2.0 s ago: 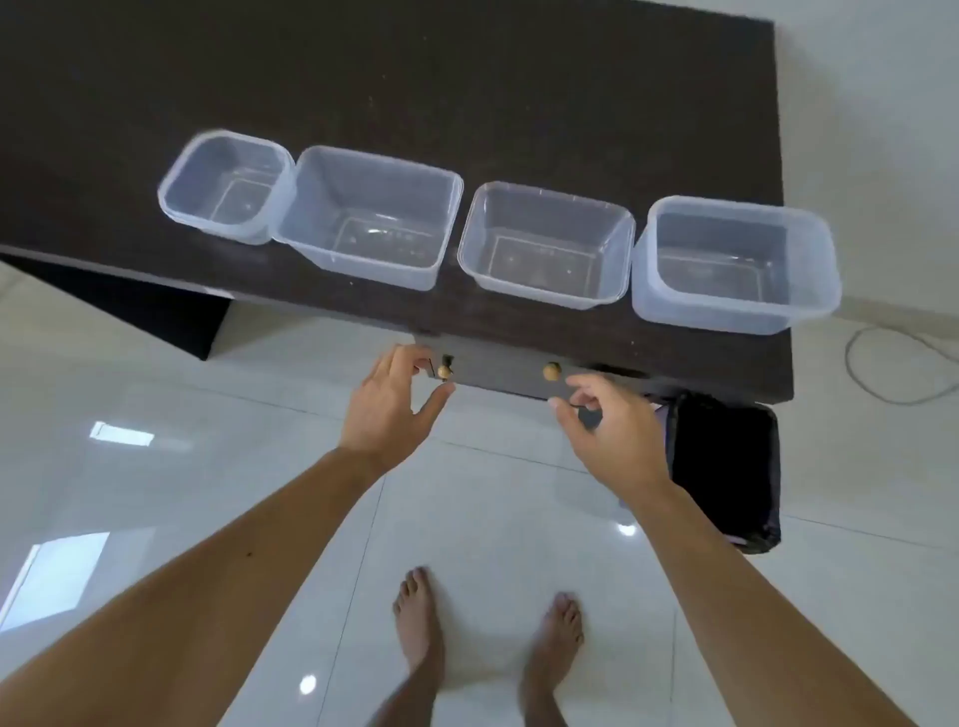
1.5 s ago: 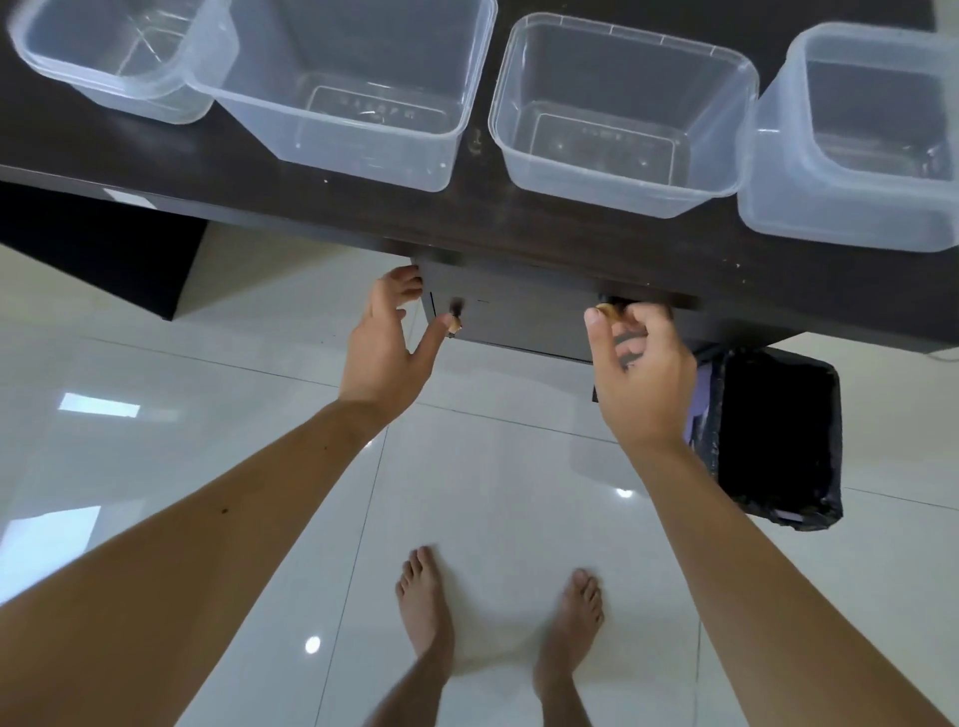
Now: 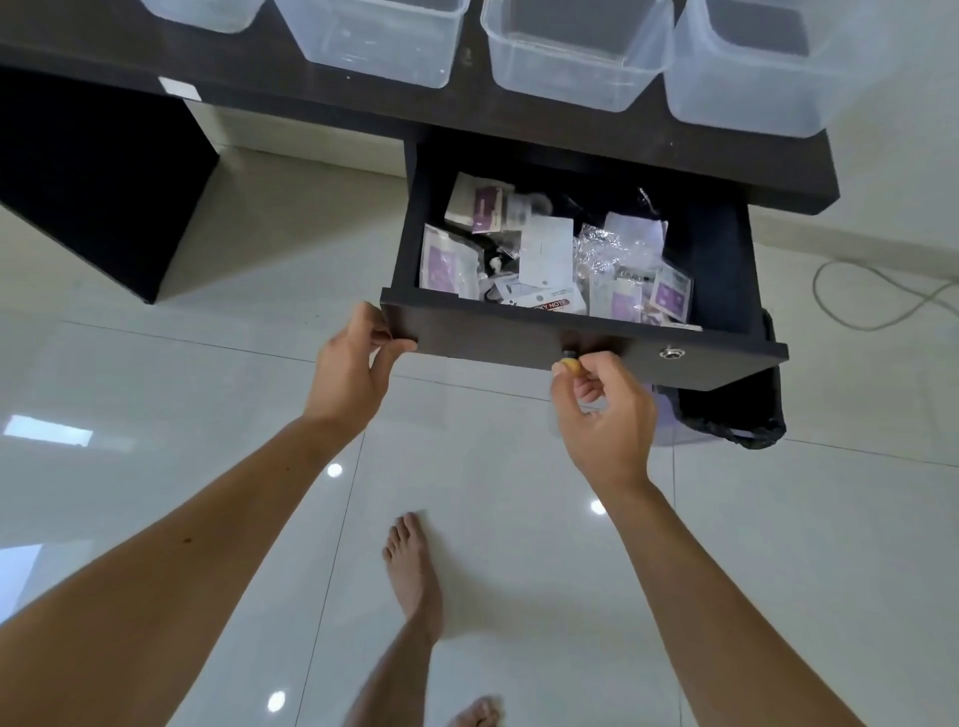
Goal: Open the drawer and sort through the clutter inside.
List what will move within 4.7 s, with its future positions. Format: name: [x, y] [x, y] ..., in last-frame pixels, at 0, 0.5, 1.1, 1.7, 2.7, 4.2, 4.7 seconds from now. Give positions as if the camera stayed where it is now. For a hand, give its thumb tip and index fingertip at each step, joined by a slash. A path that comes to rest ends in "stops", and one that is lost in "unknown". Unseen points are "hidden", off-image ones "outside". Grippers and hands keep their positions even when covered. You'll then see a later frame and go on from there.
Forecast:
black desk drawer with wooden knob: [577, 277] [582, 326] [580, 304] stops
bunch of clear, white and purple wrappers: [554, 270] [554, 270] [554, 270] [554, 306] [561, 272] [554, 282] [548, 291]
left hand: [407, 338]/[389, 328] [397, 415]/[378, 411] [356, 357]/[360, 355] [539, 261]/[534, 230] [554, 243]/[551, 219] [504, 277]/[534, 260] [537, 296]/[557, 250]
right hand: [564, 365]/[574, 384] [565, 444]/[576, 460] [633, 423]/[632, 421] [611, 311]/[617, 285] [618, 234]/[619, 223] [660, 232]/[668, 227] [626, 257]/[647, 238]

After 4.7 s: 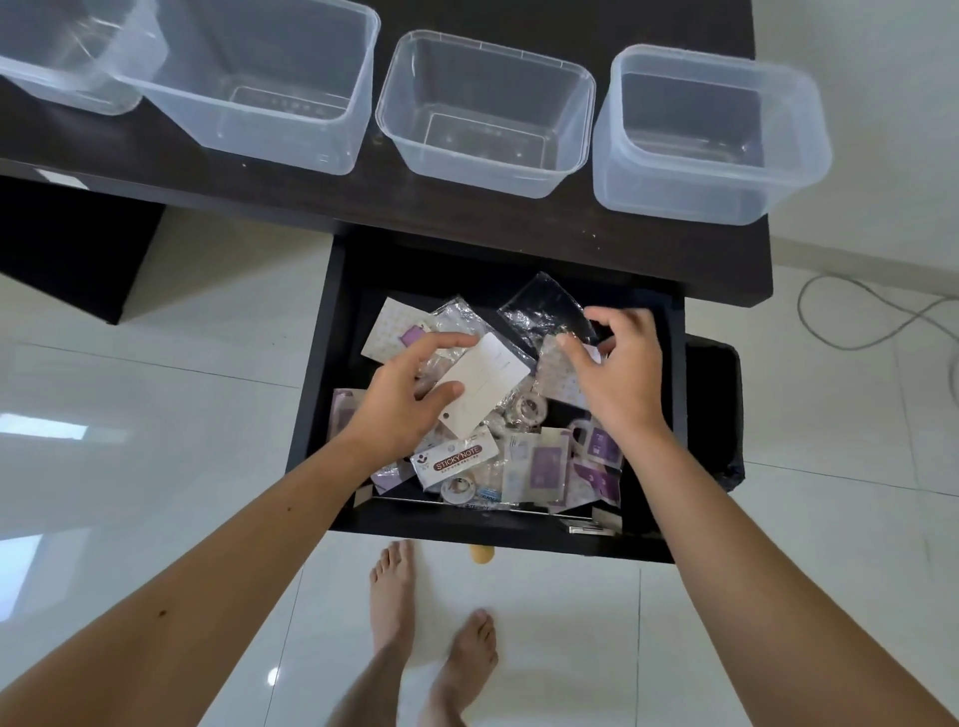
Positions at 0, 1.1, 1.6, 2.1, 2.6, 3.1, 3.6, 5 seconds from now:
bunch of clear, white and purple wrappers: [472, 378] [432, 409] [431, 402] [466, 390] [485, 379] [458, 367] [465, 373] [463, 351]
left hand: [460, 384]/[478, 340] [421, 430]/[424, 410] [423, 420]/[425, 393] [461, 405]/[460, 342] [479, 392]/[481, 344] [449, 378]/[454, 345] [451, 367]/[465, 355] [449, 376]/[450, 340]
right hand: [559, 336]/[585, 312] [476, 334]/[488, 325] [487, 335]/[499, 317] [552, 371]/[558, 349] [542, 409]/[553, 372] [548, 440]/[551, 435] [518, 373]/[522, 364] [547, 390]/[560, 382]

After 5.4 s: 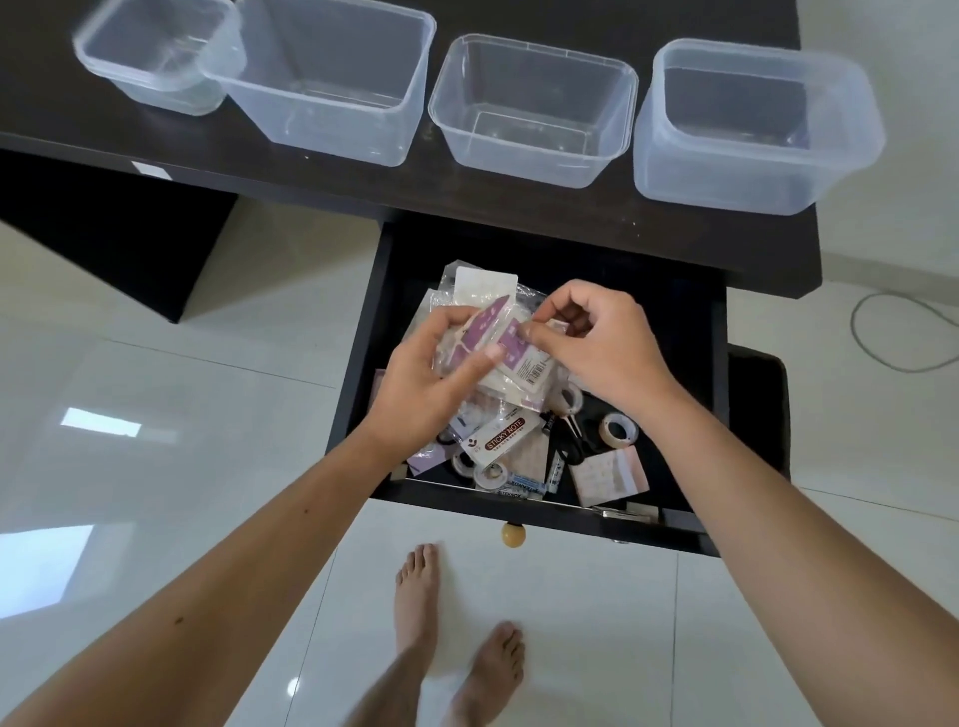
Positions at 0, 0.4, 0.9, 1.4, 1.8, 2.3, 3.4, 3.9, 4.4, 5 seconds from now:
bunch of clear, white and purple wrappers: [491, 337] [408, 300] [404, 301] [406, 307] [454, 328] [399, 308] [435, 315] [660, 341] [844, 395] [907, 401]
left hand: [492, 344]/[488, 327] [392, 318]/[381, 283] [389, 327]/[380, 291] [393, 332]/[382, 297] [443, 350]/[442, 311] [396, 340]/[377, 294] [424, 337]/[415, 292] [645, 365]/[644, 308] [811, 411]/[806, 334] [890, 412]/[857, 358]
right hand: [521, 328]/[538, 327] [488, 411]/[493, 381] [492, 434]/[489, 383] [509, 441]/[509, 418] [536, 369]/[530, 323] [475, 364]/[485, 316] [588, 354]/[596, 326] [675, 382]/[722, 339] [858, 402]/[867, 374] [918, 410]/[916, 396]

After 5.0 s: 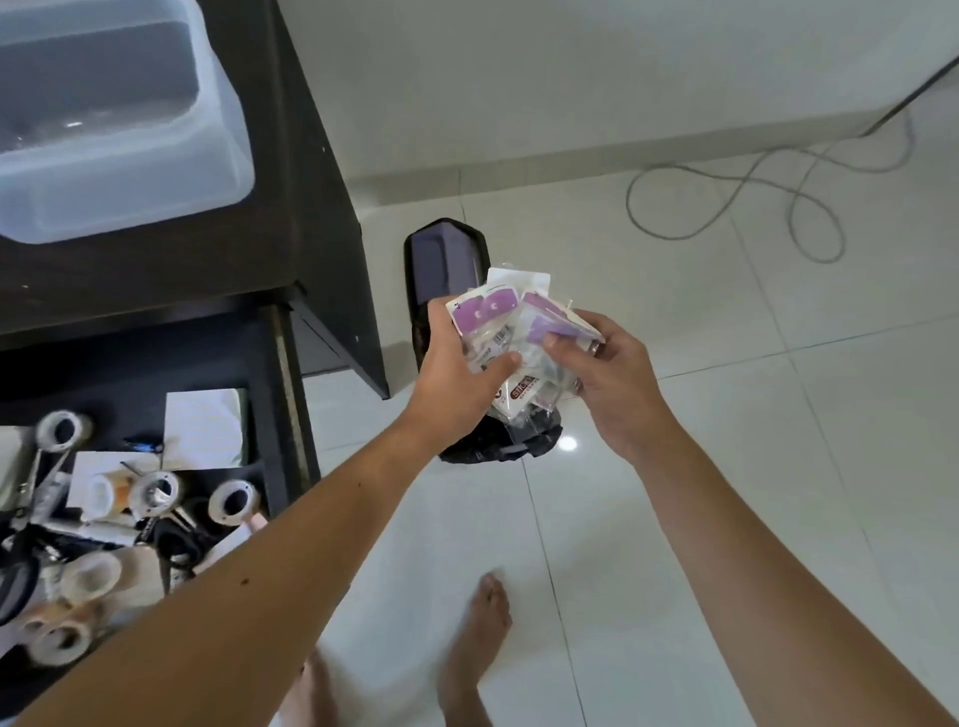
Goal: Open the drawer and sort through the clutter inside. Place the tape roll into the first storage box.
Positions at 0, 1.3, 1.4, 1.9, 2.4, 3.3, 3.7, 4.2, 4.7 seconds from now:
bunch of clear, white and purple wrappers: [521, 342] [476, 416] [476, 416] hidden hidden hidden hidden hidden hidden
handful of small yellowish tape rolls: [109, 493] [109, 493] [109, 493] [109, 491] [110, 490] [78, 423] [67, 428] [70, 435] [76, 433]
stack of small orange tape rolls: [156, 493] [156, 493] [156, 493] [156, 493] [156, 492] [233, 486] [237, 505] [141, 544] [120, 559]
left hand: [518, 357]/[474, 309] [489, 355]/[458, 323] [479, 348]/[451, 312] [68, 443]/[35, 380] [104, 524]/[95, 462] [65, 447]/[65, 393] [60, 451]/[55, 404] [74, 458]/[63, 411] [54, 453]/[66, 404]
right hand: [547, 342]/[552, 323] [508, 371]/[523, 342] [498, 369]/[512, 338] [164, 449]/[161, 402] [141, 528]/[144, 466] [226, 505]/[197, 483] [234, 530]/[206, 502] [117, 570]/[87, 550] [104, 596]/[58, 556]

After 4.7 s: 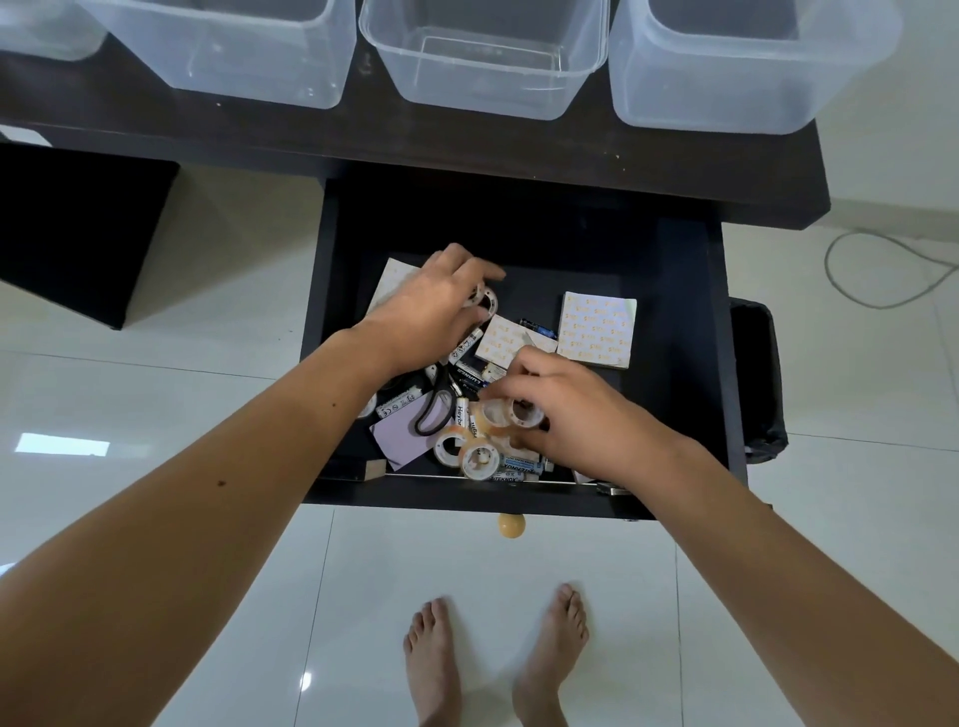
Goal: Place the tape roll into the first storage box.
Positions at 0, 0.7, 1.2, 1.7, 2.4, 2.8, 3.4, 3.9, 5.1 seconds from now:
handful of small yellowish tape rolls: [478, 300] [455, 278] [437, 333] [433, 414] [457, 446] [453, 447] [444, 400] [249, 325] [116, 172]
stack of small orange tape rolls: [520, 411] [529, 395] [539, 417] [506, 422] [568, 380] [559, 383] [568, 369] [444, 374] [352, 169]
left hand: [478, 309]/[494, 271] [465, 285]/[474, 263] [468, 353]/[465, 341] [453, 453]/[470, 418] [453, 458]/[499, 442] [462, 450]/[504, 425] [471, 423]/[481, 390] [285, 318]/[287, 308] [200, 180]/[156, 114]
right hand: [505, 437]/[477, 391] [510, 422]/[491, 361] [528, 449]/[494, 411] [476, 451]/[471, 436] [538, 386]/[532, 357] [531, 410]/[530, 363] [534, 399]/[537, 352] [407, 407]/[396, 383] [304, 216]/[275, 134]

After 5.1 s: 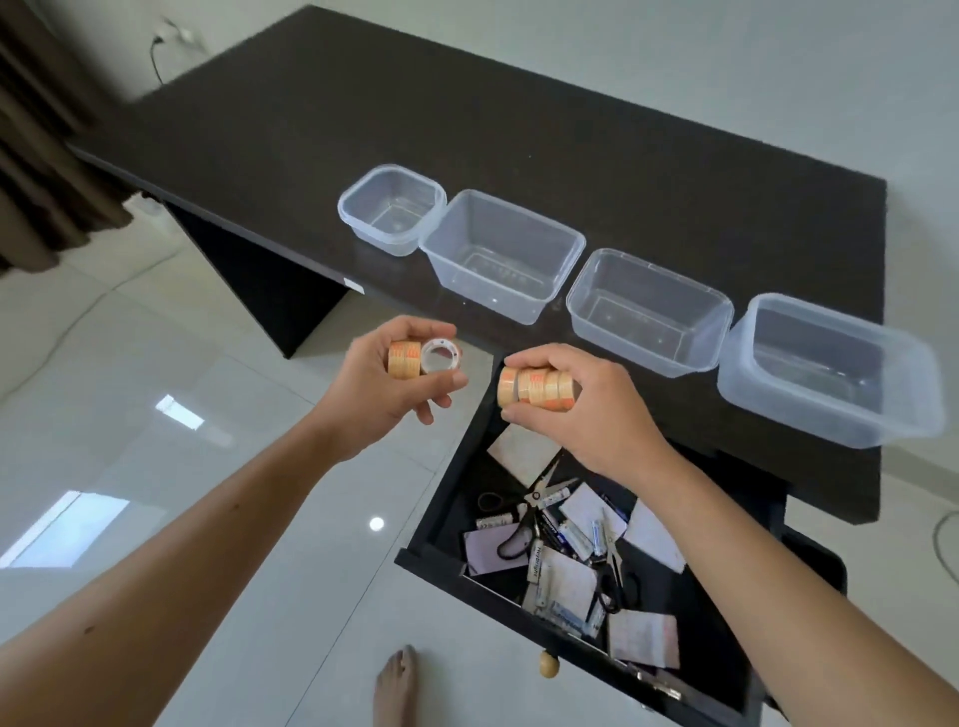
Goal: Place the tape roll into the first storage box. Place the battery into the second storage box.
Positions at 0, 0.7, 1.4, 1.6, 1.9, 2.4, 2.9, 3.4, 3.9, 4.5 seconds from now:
handful of small yellowish tape rolls: [421, 358] [347, 166] [378, 216] [378, 216] [378, 216] [378, 216] [378, 216] hidden hidden hidden
stack of small orange tape rolls: [536, 387] [432, 185] [407, 200] [403, 212] [403, 212] [403, 212] [403, 212] hidden hidden hidden
white and dark batteries: [575, 540] [575, 540] [575, 540] [575, 540] [575, 540] [575, 540] [575, 538] [555, 508] [539, 491] [548, 517]
white and blue batteries: [598, 537] [598, 537] [598, 537] [598, 537] [598, 537] [598, 537] [599, 536] [597, 530] [613, 524] [582, 537]
left hand: [462, 380]/[453, 337] [377, 175]/[367, 146] [388, 178]/[379, 146] [383, 171]/[374, 141] [384, 188]/[373, 160] [525, 426]/[525, 399] [568, 545]/[585, 525] [546, 514]/[574, 501] [534, 498]/[553, 498] [552, 527]/[564, 516]
right hand: [506, 415]/[509, 369] [397, 188]/[404, 156] [390, 183]/[398, 149] [393, 186]/[396, 152] [416, 183]/[418, 149] [582, 420]/[577, 390] [609, 563]/[609, 542] [586, 537]/[595, 524] [609, 532]/[590, 509] [571, 535]/[582, 523]

